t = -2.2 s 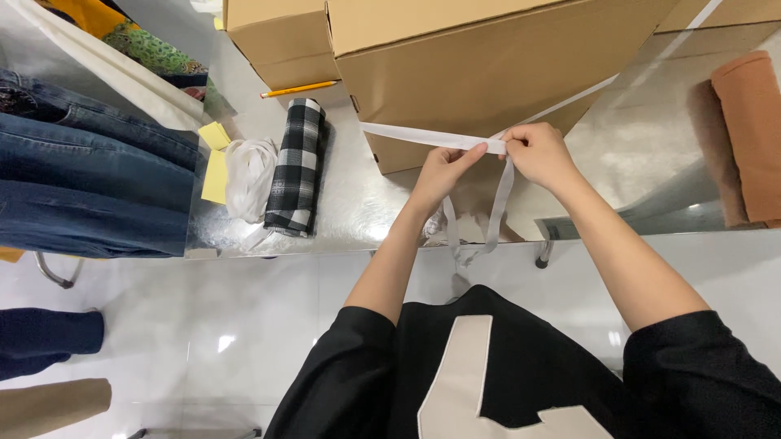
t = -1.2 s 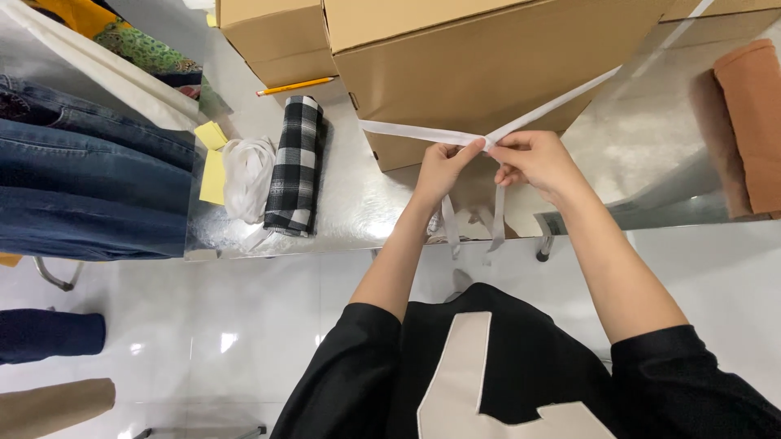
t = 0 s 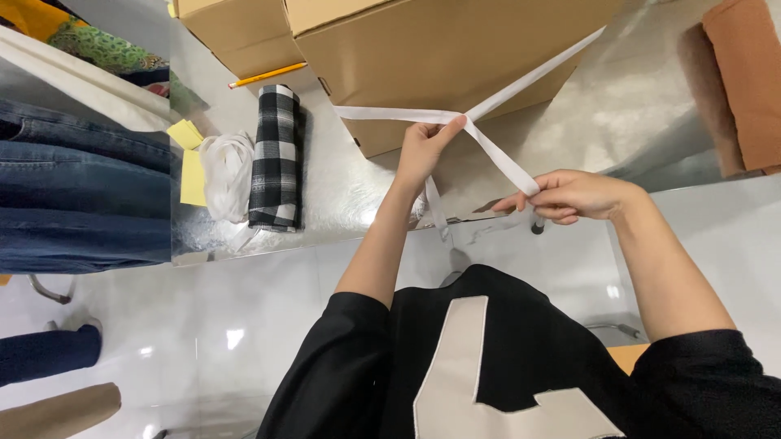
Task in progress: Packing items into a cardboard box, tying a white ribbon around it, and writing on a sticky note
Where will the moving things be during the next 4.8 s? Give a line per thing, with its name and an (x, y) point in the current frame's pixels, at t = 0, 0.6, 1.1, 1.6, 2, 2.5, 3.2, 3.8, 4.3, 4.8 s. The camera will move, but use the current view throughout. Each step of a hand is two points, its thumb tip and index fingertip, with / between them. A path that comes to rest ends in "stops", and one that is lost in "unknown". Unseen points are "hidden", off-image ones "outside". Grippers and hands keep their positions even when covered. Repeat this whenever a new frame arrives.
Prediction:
white ribbon strip: (467, 122) (467, 120) (465, 122) (469, 132) (468, 124) (469, 113) (486, 93) (484, 91) (480, 98) (483, 81)
left hand: (459, 123)/(455, 135) (456, 126)/(452, 135) (457, 128)/(451, 140) (462, 133)/(456, 146) (464, 123)/(456, 138) (459, 125)/(451, 131) outside outside (498, 48)/(483, 57) outside
right hand: (532, 202)/(522, 210) (527, 134)/(528, 119) (477, 106)/(469, 130) (482, 145)/(476, 137) (485, 117)/(486, 124) (474, 106)/(478, 108) (474, 107)/(483, 112) (484, 101)/(485, 105) stops

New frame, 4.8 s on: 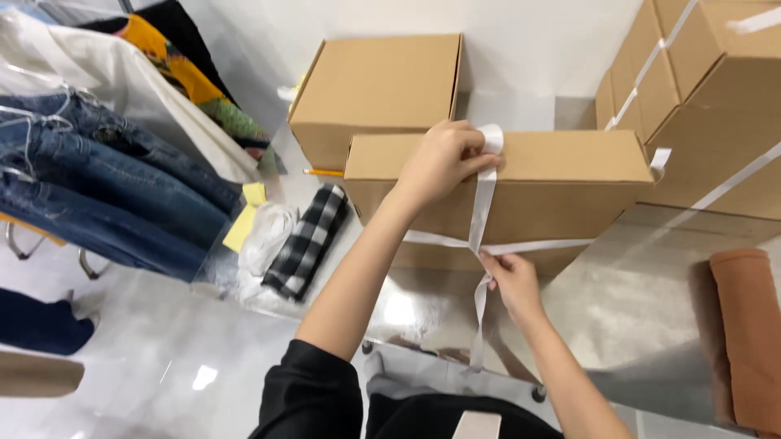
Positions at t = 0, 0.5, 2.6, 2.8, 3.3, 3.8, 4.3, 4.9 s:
flat cardboard box: (494, 195) (494, 195) (463, 207) (447, 279) (482, 269) (504, 261) stops
white ribbon strip: (476, 246) (474, 237) (406, 269) (511, 216) (478, 235) (493, 254) (513, 261) (508, 261)
left hand: (497, 165)/(472, 164) (490, 137)/(471, 143) (365, 245)/(399, 142) (396, 320)/(423, 224) (475, 318)/(482, 283) (500, 326)/(513, 325) (499, 331)/(502, 310) (492, 327)/(501, 305)
right hand: (484, 255)/(485, 264) (468, 256)/(463, 261) (519, 242)/(509, 248) (532, 184)/(516, 182) (531, 133)/(529, 138) (536, 223)/(520, 230) (516, 327)/(519, 333) (503, 433)/(500, 419)

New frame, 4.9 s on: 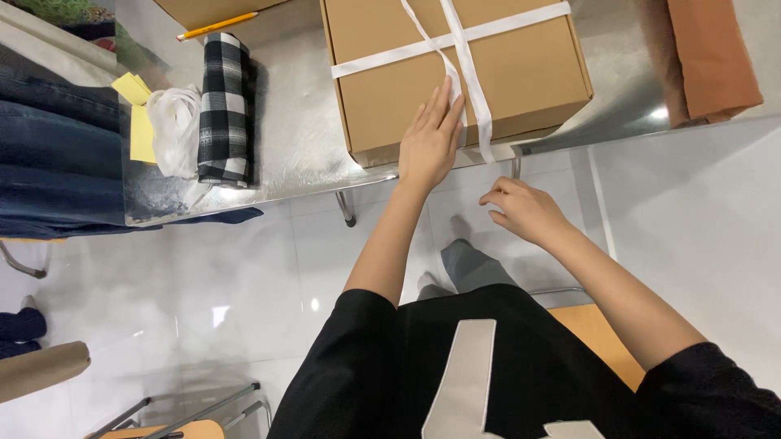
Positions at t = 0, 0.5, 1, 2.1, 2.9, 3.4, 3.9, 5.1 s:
white ribbon strip: (456, 39) (454, 43) (451, 45) (442, 82) (446, 27) (446, 46) (446, 43) (453, 43)
left hand: (459, 123)/(462, 96) (461, 114)/(463, 83) (450, 31)/(448, 23) outside (439, 40)/(428, 17) (438, 47)/(428, 25) (436, 47)/(426, 24) (443, 55)/(437, 33)
right hand: (495, 215)/(489, 207) (496, 93)/(494, 88) (456, 53)/(452, 18) (460, 56)/(458, 21) outside outside outside outside

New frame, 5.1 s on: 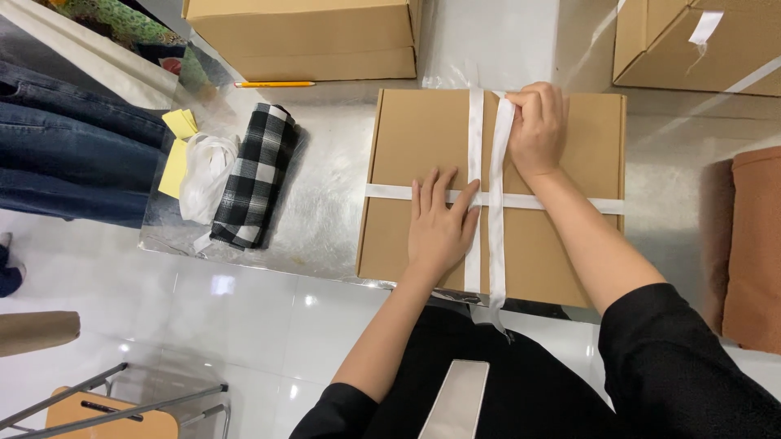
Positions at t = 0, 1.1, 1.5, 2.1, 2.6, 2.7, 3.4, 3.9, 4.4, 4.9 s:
white ribbon strip: (488, 199) (497, 202) (488, 204) (486, 221) (487, 222) (487, 225) (480, 222) (487, 216) (494, 217) (493, 220)
left hand: (475, 206)/(475, 183) (480, 206)/(473, 175) (468, 220)/(455, 217) (476, 235)/(466, 232) (478, 238)/(466, 234) (477, 237)/(465, 227) (469, 217)/(471, 197) (474, 216)/(485, 197) (503, 249)/(498, 225) (492, 240)/(488, 237)
right hand: (515, 95)/(512, 103) (487, 284)/(492, 277) (480, 295)/(482, 299) (473, 316)/(475, 323) (462, 328)/(467, 335) (473, 328)/(472, 329) (524, 171)/(529, 166) (511, 148)/(517, 145) (508, 173)/(515, 171) (527, 217)/(520, 184)

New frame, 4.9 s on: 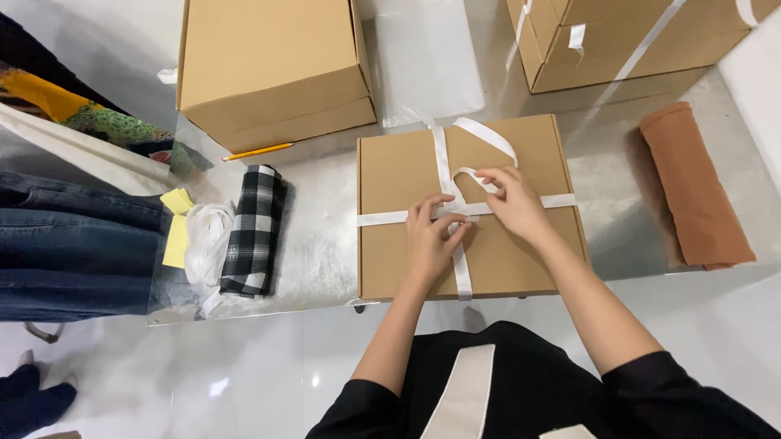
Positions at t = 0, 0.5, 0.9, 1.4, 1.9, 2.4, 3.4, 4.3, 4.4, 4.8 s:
white ribbon strip: (466, 209) (458, 217) (456, 236) (459, 228) (459, 222) (456, 222) (448, 241) (456, 218) (456, 215) (465, 212)
left hand: (470, 224)/(466, 222) (451, 259)/(453, 244) (462, 280)/(451, 245) (462, 278)/(448, 244) (462, 280)/(442, 237) (457, 268)/(430, 233) (453, 345)/(429, 335) (417, 256)/(417, 249) (410, 236)/(411, 229) (455, 202)/(428, 173)
right hand: (493, 200)/(479, 175) (472, 287)/(476, 292) (479, 343)/(482, 354) (482, 355)/(478, 357) (465, 257)/(465, 246) (458, 233)/(453, 230) (449, 293)/(450, 272) (454, 245)/(458, 237) (449, 233)/(454, 227) (465, 228)/(463, 218)

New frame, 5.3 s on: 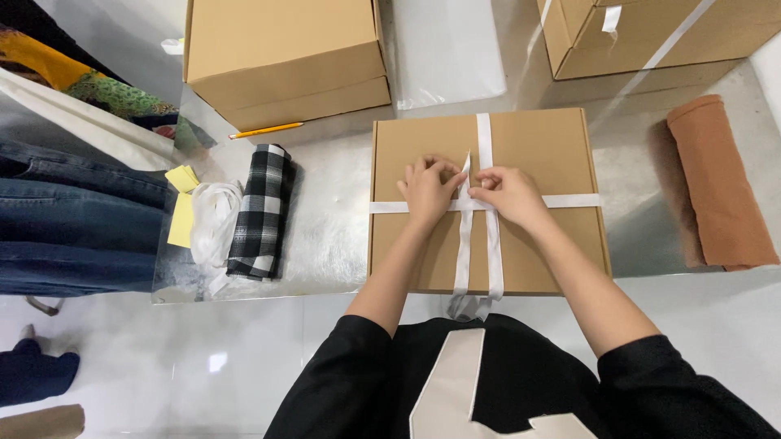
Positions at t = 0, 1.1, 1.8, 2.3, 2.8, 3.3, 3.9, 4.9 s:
left hand: (464, 177)/(457, 175) (474, 154)/(458, 165) (487, 205)/(481, 209) (492, 207)/(477, 206) (486, 209)/(477, 213) (461, 203)/(464, 183) (462, 213)/(480, 202) (461, 207)/(479, 205)
right hand: (468, 194)/(477, 178) (471, 119)/(486, 132) (470, 118)/(481, 130) (469, 121)/(471, 125) (469, 114)/(470, 118) (516, 95)/(511, 104) (552, 178)/(550, 181) (521, 225)/(521, 223)

